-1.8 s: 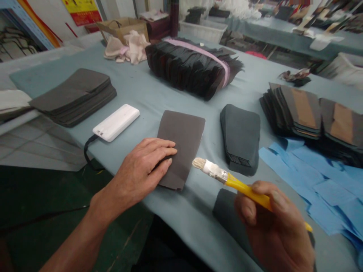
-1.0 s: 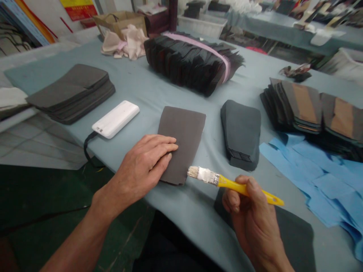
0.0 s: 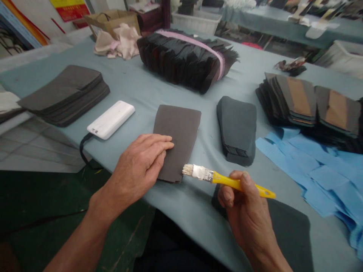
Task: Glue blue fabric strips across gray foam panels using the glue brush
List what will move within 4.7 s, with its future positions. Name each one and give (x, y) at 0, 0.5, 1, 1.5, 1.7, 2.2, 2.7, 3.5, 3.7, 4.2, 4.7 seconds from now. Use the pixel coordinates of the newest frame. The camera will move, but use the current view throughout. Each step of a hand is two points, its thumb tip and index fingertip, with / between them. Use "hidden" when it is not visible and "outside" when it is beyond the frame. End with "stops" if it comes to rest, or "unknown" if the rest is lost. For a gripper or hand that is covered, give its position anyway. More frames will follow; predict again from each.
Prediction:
yellow-handled glue brush: (229, 181) (227, 178) (237, 189) (240, 183) (251, 178) (241, 167) (240, 145) (239, 113) (237, 107) (233, 93) (250, 94)
left hand: (164, 152)/(174, 147) (164, 152)/(174, 147) (165, 152)/(175, 147) (169, 154)/(174, 148) (169, 155)/(174, 148) (168, 155)/(174, 148) (167, 154)/(175, 146) (168, 154)/(175, 145) (168, 156)/(174, 145) (167, 155)/(174, 144) (174, 158)/(180, 145)
right hand: (245, 170)/(228, 177) (244, 168)/(229, 174) (243, 173)/(231, 184) (235, 162)/(228, 180) (245, 158)/(237, 176) (230, 148)/(225, 170) (227, 126)/(225, 152) (224, 102)/(225, 123) (224, 96)/(225, 117) (223, 81)/(225, 104) (234, 75)/(232, 98)

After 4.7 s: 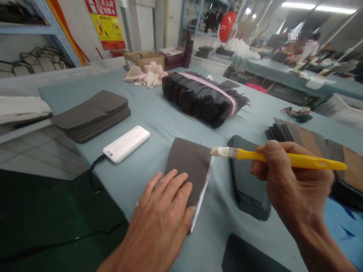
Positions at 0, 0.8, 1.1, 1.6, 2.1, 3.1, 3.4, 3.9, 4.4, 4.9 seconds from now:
yellow-handled glue brush: (277, 159) (192, 214) (193, 206) (192, 186) (195, 164) (194, 126) (212, 121) (189, 156) (233, 127) (311, 173)
left hand: (190, 205)/(195, 188) (217, 220)/(222, 195) (213, 218)/(220, 195) (219, 229)/(212, 194) (220, 225)/(208, 194) (219, 223)/(208, 196) (224, 226)/(208, 196) (221, 226)/(209, 194) (222, 232)/(209, 194) (205, 217)/(205, 186)
right hand: (260, 138)/(255, 155) (169, 193)/(187, 228) (170, 192)/(179, 216) (175, 174)/(182, 197) (180, 153)/(185, 172) (187, 116)/(189, 132) (203, 109)/(201, 124) (178, 141)/(183, 160) (223, 109)/(218, 128) (302, 144)/(280, 163)

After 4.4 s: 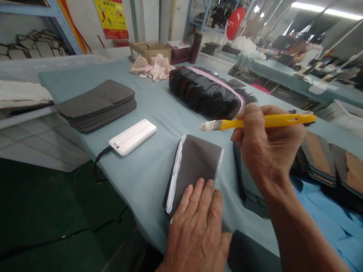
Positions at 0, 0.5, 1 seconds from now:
yellow-handled glue brush: (256, 122) (343, 172) outside
left hand: (233, 228)/(220, 191) (218, 213)/(218, 182) (194, 229)/(200, 197)
right hand: (247, 104)/(238, 123) (337, 143)/(305, 162) outside

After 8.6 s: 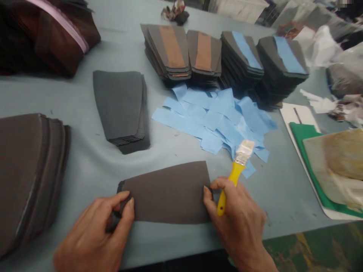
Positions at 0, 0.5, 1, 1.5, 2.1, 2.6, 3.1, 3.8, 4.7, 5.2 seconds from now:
yellow-handled glue brush: (234, 175) (210, 179) (212, 178) (211, 179) (211, 181) (175, 178) (213, 173) (220, 181) (221, 195) (167, 211)
right hand: (211, 185)/(211, 189) (205, 191)/(197, 195) (205, 191)/(197, 195) (205, 190)/(198, 194) (197, 193)/(189, 196) (169, 194)/(156, 190) (195, 184)/(192, 180) (193, 202)/(195, 193) (201, 220)/(198, 203) (166, 193)/(158, 212)

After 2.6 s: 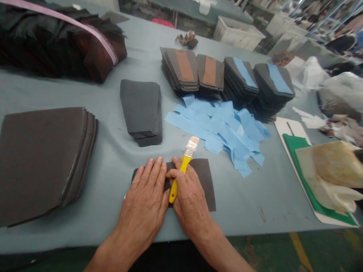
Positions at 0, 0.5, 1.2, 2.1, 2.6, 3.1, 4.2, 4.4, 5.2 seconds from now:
yellow-handled glue brush: (183, 168) (215, 167) (221, 171) (222, 182) (180, 183) (167, 176) (166, 191) (168, 181) (173, 179)
left hand: (166, 189)/(166, 166) (169, 189)/(167, 165) (170, 192)/(167, 166) (199, 218)/(185, 184) (197, 214)/(184, 182) (195, 212)/(188, 182) (192, 207)/(190, 182) (194, 211)/(190, 183) (197, 213)/(189, 184)
right hand: (177, 182)/(166, 177) (199, 176)/(197, 172) (197, 188)/(199, 182) (204, 203)/(202, 191) (180, 170)/(172, 186) (157, 167)/(160, 181) (153, 183)/(153, 197) (154, 174)/(156, 184) (162, 168)/(163, 181)

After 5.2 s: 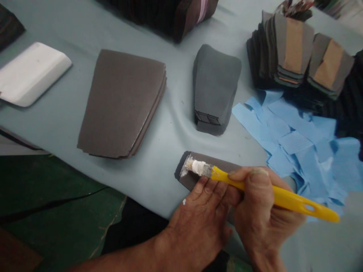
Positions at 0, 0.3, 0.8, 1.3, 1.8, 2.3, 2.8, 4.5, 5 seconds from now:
yellow-handled glue brush: (256, 189) (246, 190) (264, 195) outside outside outside (349, 246) (347, 125) (349, 123)
right hand: (248, 169)/(227, 180) (238, 172)/(218, 181) (263, 175)/(235, 187) outside outside/(328, 237) outside/(332, 239) outside/(317, 229) (309, 132)/(320, 124) (328, 126)/(319, 121)

